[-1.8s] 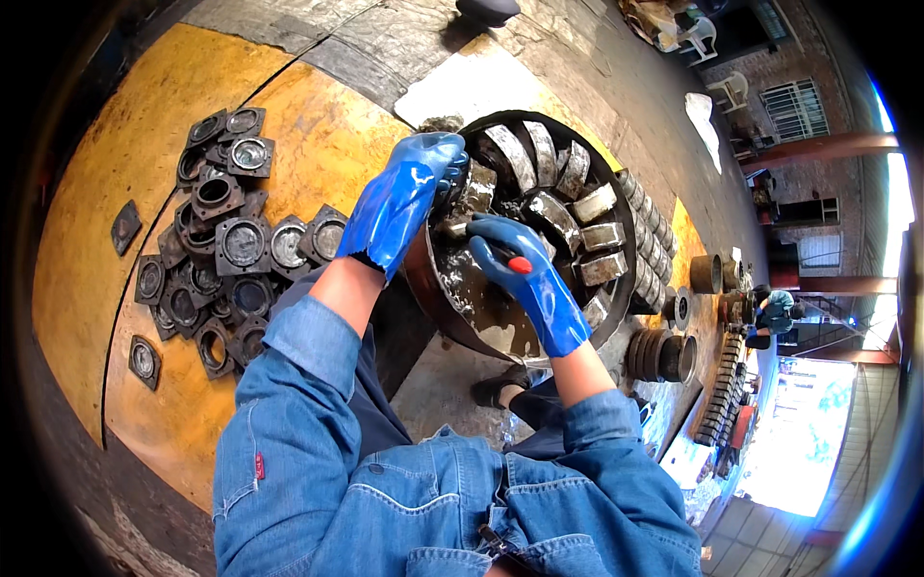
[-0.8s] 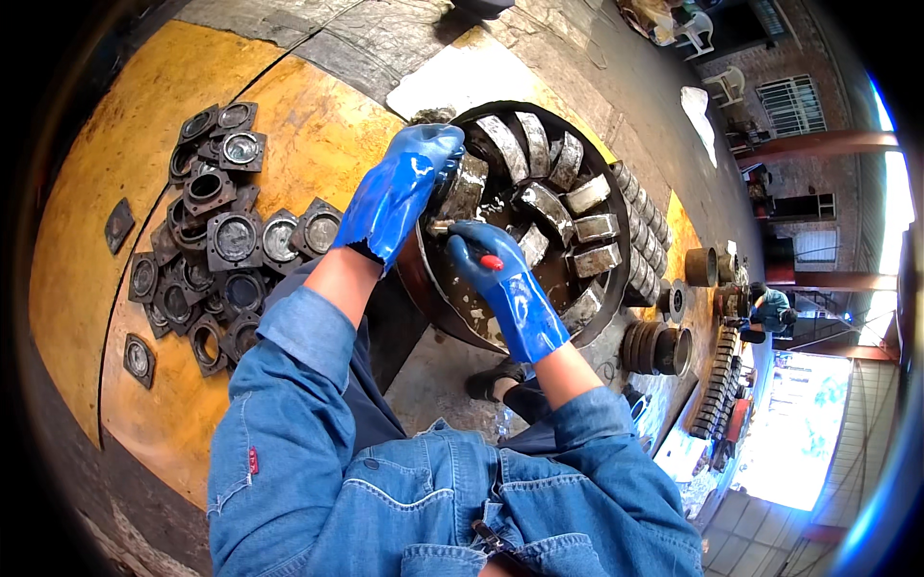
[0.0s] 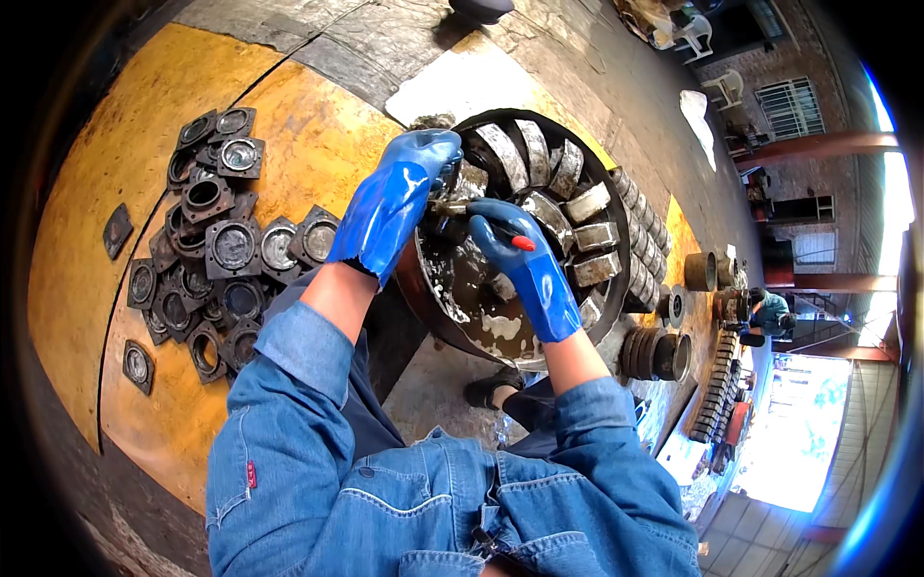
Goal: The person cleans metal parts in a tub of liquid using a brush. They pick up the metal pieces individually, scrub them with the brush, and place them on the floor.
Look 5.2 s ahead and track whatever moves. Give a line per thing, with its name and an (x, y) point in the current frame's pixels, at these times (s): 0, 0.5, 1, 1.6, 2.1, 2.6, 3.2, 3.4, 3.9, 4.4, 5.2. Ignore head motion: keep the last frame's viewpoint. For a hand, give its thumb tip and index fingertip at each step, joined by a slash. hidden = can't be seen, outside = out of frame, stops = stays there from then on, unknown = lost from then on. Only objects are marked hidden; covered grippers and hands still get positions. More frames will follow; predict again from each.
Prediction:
red-tipped brush: (474, 213) (497, 165) (454, 282) (539, 188) (498, 127) (520, 214) (537, 186) (533, 183) (508, 136) (496, 230) (548, 159)
thick metal ring: (462, 189) (457, 204) (458, 202) (475, 183) (475, 183) (475, 183) (475, 183) (475, 183) (475, 183) (484, 175) (483, 180)
left hand: (454, 137)/(451, 139) (469, 131)/(462, 137) (463, 138)/(455, 138) (498, 218)/(475, 207) (508, 249)/(487, 239) (507, 260)/(483, 251) (503, 266)/(479, 266) (508, 267)/(484, 265) (507, 246)/(484, 247) (480, 220)/(459, 207) (455, 233)/(430, 193)
right hand: (479, 221)/(476, 205) (474, 160)/(473, 164) (446, 282)/(445, 275) (537, 190)/(537, 181) (490, 126)/(489, 125) (516, 217)/(514, 210) (535, 191)/(531, 180) (528, 186)/(529, 176) (500, 136)/(496, 132) (487, 232)/(484, 222) (543, 159)/(545, 149)

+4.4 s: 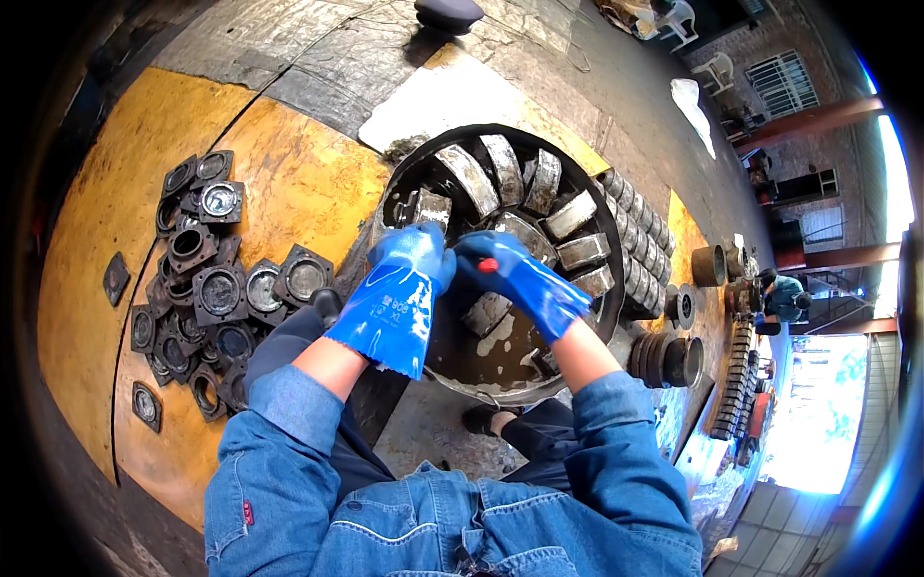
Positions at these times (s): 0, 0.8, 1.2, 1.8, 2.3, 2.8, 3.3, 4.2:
red-tipped brush: (471, 260) (520, 176) (507, 142) (497, 241) (467, 239) (504, 140) (521, 207) (450, 271)
left hand: (448, 253)/(427, 240) (427, 267)/(397, 228) (424, 265)/(398, 235) (425, 255)/(403, 233) (420, 254)/(403, 237) (411, 254)/(403, 237) (418, 258)/(399, 233) unknown
right hand: (461, 263)/(456, 252) (515, 177)/(515, 166) (497, 142)/(497, 137) (492, 246)/(489, 237) (471, 242)/(467, 241) (498, 138)/(498, 136) (520, 210)/(520, 209) (456, 269)/(460, 267)

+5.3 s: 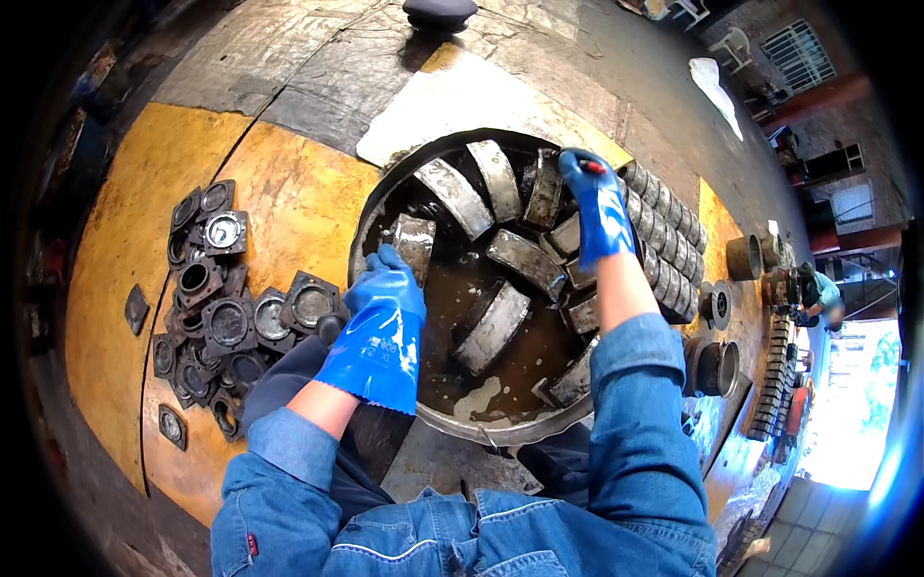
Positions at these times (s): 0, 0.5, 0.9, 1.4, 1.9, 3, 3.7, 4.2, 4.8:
red-tipped brush: (575, 163) (574, 158) (550, 225) (450, 290) (554, 222) (552, 228) (470, 254) (554, 166) (572, 199)
right hand: (561, 157)/(560, 154) (564, 154)/(565, 152) (545, 224)/(546, 216) (462, 294)/(463, 289) (554, 228)/(552, 215) (540, 232)/(538, 231) (462, 264)/(463, 263) (548, 164)/(549, 166) (557, 196)/(558, 192)

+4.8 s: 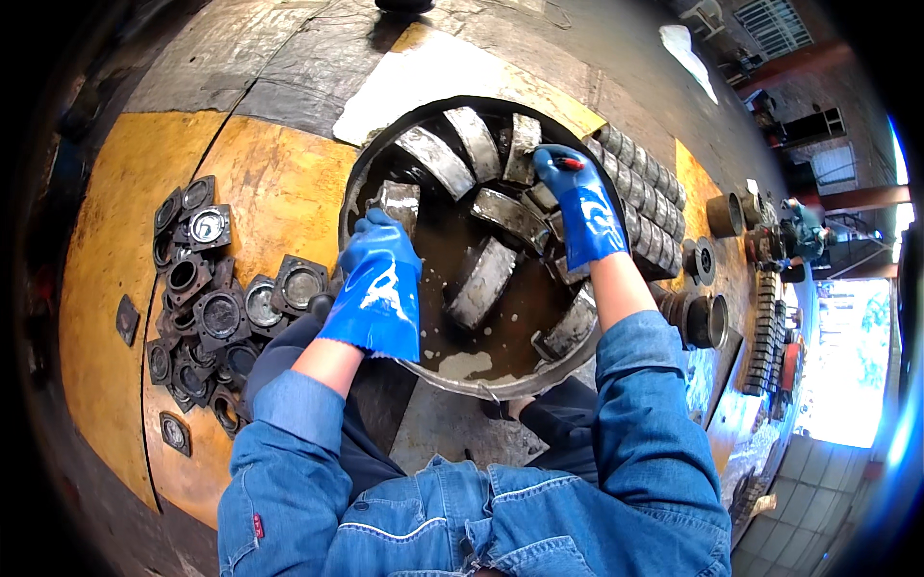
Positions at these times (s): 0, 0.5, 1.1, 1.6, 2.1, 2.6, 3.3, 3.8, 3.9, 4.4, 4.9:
red-tipped brush: (549, 160) (549, 238) (605, 259) (600, 268) stops
thick metal ring: (481, 283) (481, 283) (481, 283) (481, 283) (481, 283) (481, 283) (478, 253) (472, 275) (462, 270) (431, 255) (436, 260)
bent metal rod: hidden hidden hidden (463, 376) (506, 361) (498, 326) (521, 290) (491, 295) stops
left hand: (402, 257)/(376, 228) (399, 247)/(376, 224) (438, 245)/(428, 233) (460, 301)/(448, 289) (473, 304)/(458, 300) (458, 272)/(473, 282) (478, 286)/(447, 246) (471, 306)/(446, 279) (464, 303)/(435, 271) (431, 284)/(399, 257) (436, 291)/(403, 264)
right hand: (534, 157)/(535, 154) (533, 239)/(535, 232) (640, 280)/(638, 270) (488, 390)/(501, 365) (559, 368)/(564, 354) (503, 369)/(520, 319) (523, 312)/(518, 309) (492, 324)/(491, 313) (492, 322)/(489, 311) (479, 334)/(475, 328) (493, 337)/(490, 325)

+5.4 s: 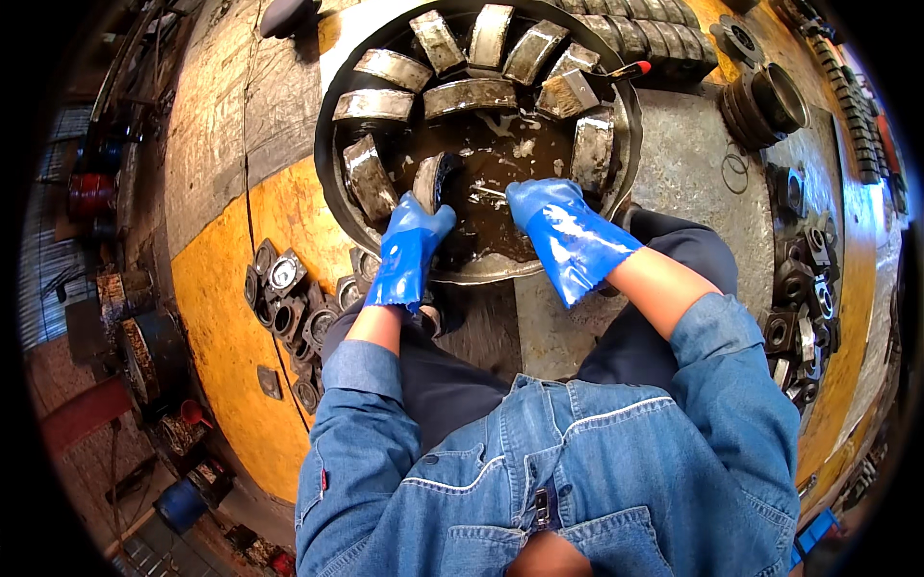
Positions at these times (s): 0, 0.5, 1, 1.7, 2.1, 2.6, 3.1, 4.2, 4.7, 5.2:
red-tipped brush: (588, 87) (588, 87) (588, 87) (588, 87) (588, 87) (601, 81) (522, 181) (509, 142) (492, 156) (487, 180)
thick metal ring: (432, 183) (437, 180) (434, 182) (441, 190) (450, 188) (447, 191) (437, 185) (432, 192) stops
bent metal rod: (491, 192) (498, 214) (493, 214) (553, 187) (591, 239) (591, 239) hidden hidden hidden hidden
left hand: (447, 209)/(419, 204) (452, 206)/(422, 199) (455, 205)/(421, 200) (414, 173)/(424, 189) (422, 186)/(425, 185) (417, 202)/(422, 172) (407, 203)/(412, 171) (398, 211)/(403, 176) (407, 198)/(411, 175) (405, 201)/(413, 173)
right hand: (533, 223)/(530, 212) (547, 233)/(544, 228) (537, 232)/(532, 225) (592, 217)/(604, 221) (599, 138)/(603, 129) (610, 64)/(602, 67) (499, 183)/(506, 188) (504, 134)/(514, 145) (507, 141)/(495, 137) (499, 175)/(494, 205)

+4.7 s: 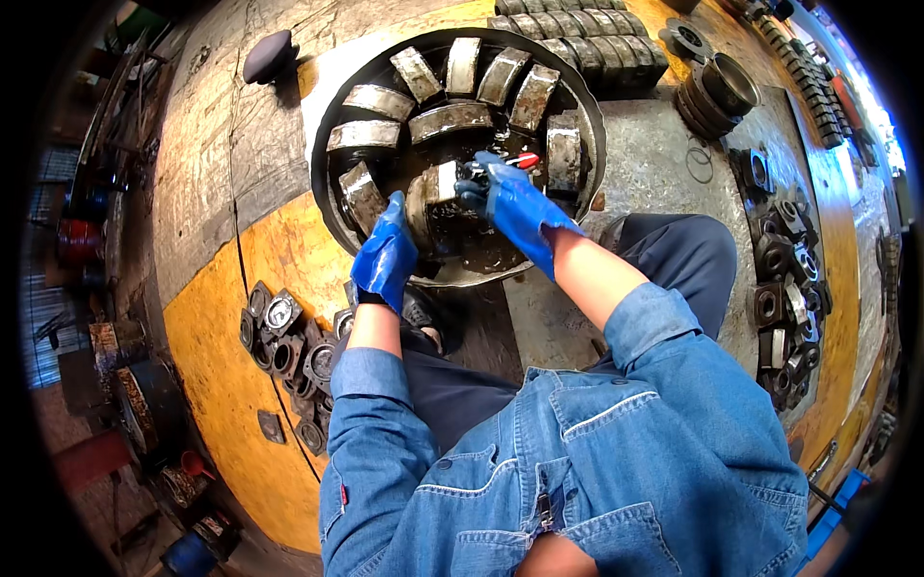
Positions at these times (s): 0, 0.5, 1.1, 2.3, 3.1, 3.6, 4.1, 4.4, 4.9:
red-tipped brush: (471, 175) (470, 195) (463, 226) (445, 194) (449, 213) (440, 213) (435, 197) (444, 208) (472, 187)
left hand: (398, 220)/(399, 200) (397, 223)/(401, 197) (399, 224)/(402, 192) (406, 231)/(413, 193) (415, 229)/(425, 196) (411, 218)/(414, 214) (405, 225)/(413, 216) (407, 212)/(414, 210) (418, 203)/(424, 213)
right hand: (483, 159)/(471, 158) (480, 188)/(478, 217) (487, 197)/(470, 200) (453, 214)/(461, 205) (461, 215)/(463, 208) (458, 224)/(460, 214) (448, 223)/(457, 212) (469, 214)/(468, 206) (476, 195)/(480, 183)

